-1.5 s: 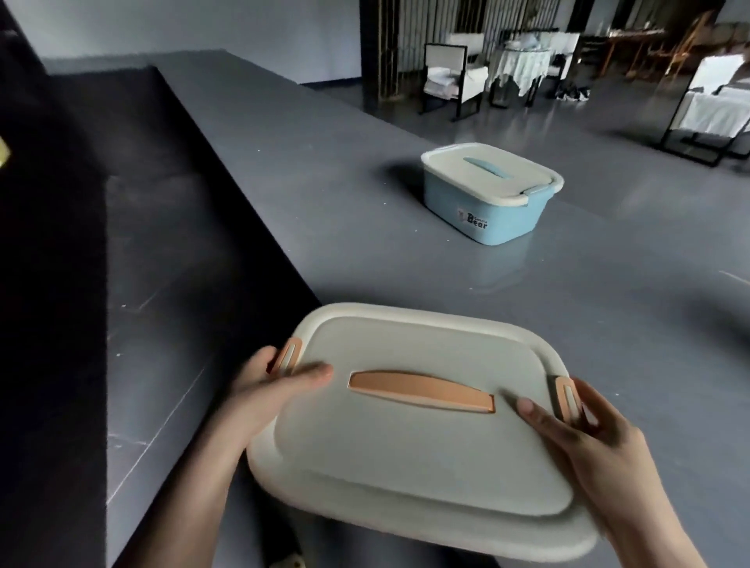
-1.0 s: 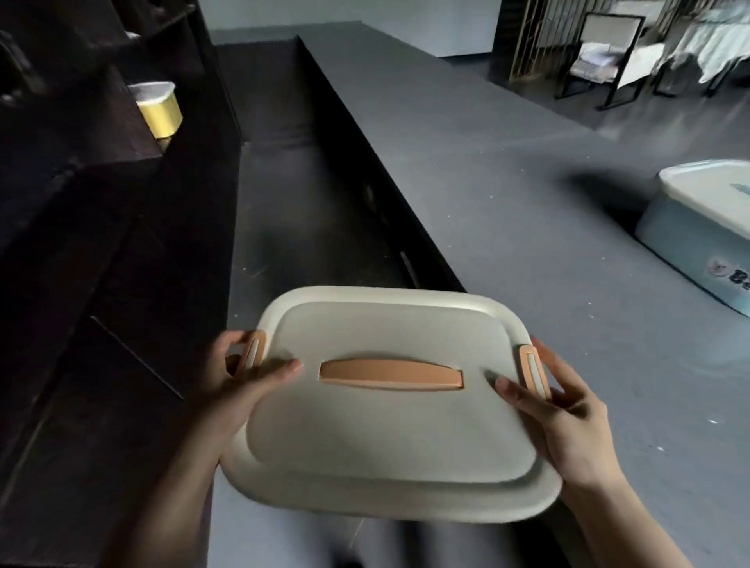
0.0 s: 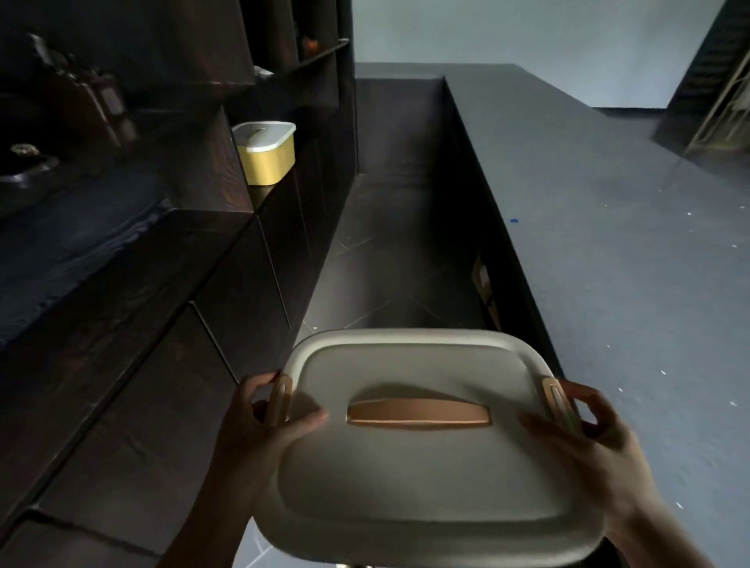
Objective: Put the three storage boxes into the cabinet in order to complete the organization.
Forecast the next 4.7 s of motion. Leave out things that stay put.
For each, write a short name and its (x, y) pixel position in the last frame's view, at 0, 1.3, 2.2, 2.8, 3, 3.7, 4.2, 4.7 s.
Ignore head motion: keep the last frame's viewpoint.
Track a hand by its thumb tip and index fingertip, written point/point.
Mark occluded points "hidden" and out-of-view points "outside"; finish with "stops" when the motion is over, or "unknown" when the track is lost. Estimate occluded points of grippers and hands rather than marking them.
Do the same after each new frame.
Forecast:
orange storage box with white lid: (422, 443) (385, 139) (375, 109) (356, 106) (342, 106) (314, 112) (295, 116) (295, 109)
left hand: (325, 420)/(288, 375) (349, 153)/(330, 147) (349, 117)/(337, 116) (337, 120)/(323, 116) (326, 114)/(310, 117) (302, 117)/(290, 119) (286, 123)/(274, 123) (291, 120)/(281, 121)
right hand: (528, 429)/(547, 381) (420, 144)/(426, 133) (398, 112)/(401, 112) (368, 108)/(367, 104) (351, 107)/(348, 105) (315, 112)/(309, 109) (294, 113)/(290, 112) (297, 112)/(290, 113)

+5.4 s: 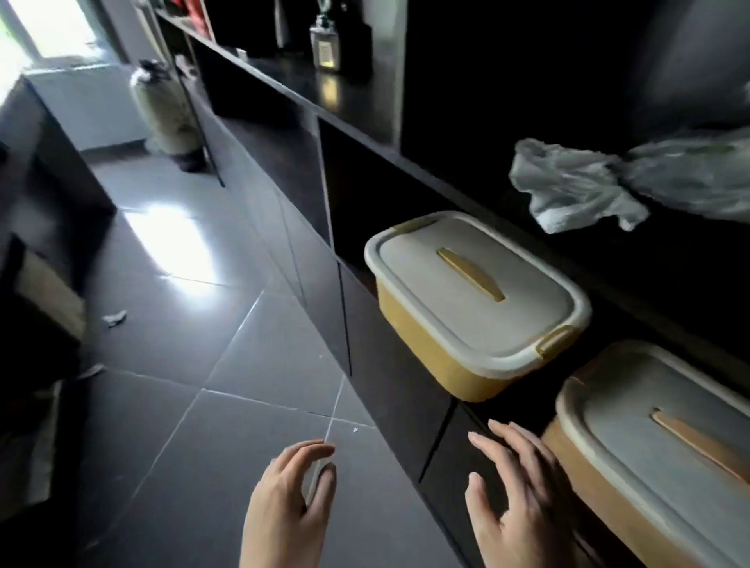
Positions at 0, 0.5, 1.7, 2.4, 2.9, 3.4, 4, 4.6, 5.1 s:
left hand: (333, 480)/(341, 463) (124, 385)/(121, 365) (53, 170)/(48, 163) (41, 110)/(34, 104) outside outside outside outside outside
right hand: (481, 471)/(470, 437) (232, 347)/(231, 337) (125, 168)/(120, 159) (98, 107)/(90, 96) (29, 92)/(19, 88) outside outside outside outside

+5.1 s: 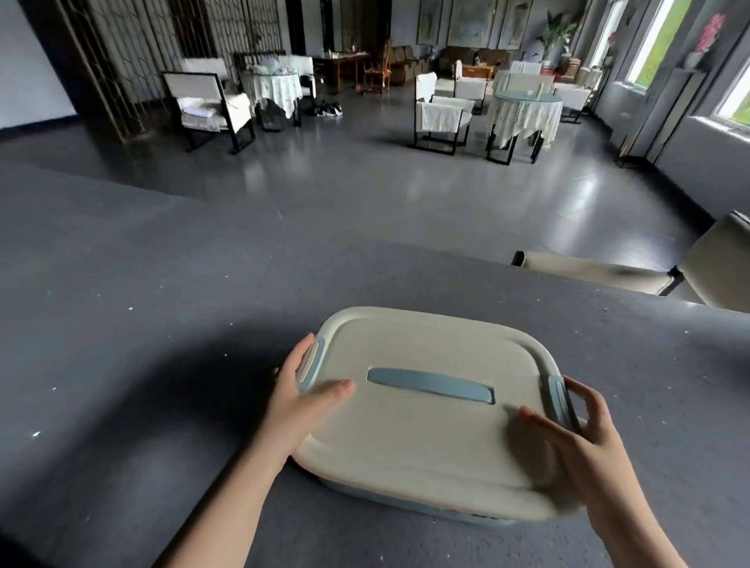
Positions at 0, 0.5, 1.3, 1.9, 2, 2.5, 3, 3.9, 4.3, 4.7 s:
blue storage box with white lid: (429, 410) (68, 545) outside outside outside outside outside outside outside outside
left hand: (352, 385)/(319, 334) outside outside outside outside outside outside outside outside unknown
right hand: (519, 412)/(554, 376) (176, 464)/(217, 399) outside outside outside outside outside outside outside outside

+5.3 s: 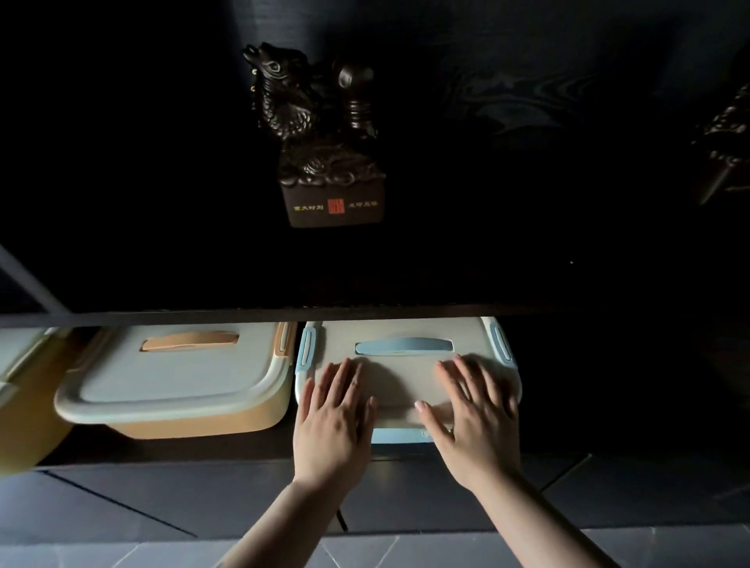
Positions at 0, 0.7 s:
left hand: (369, 397)/(358, 366) (362, 391)/(347, 352)

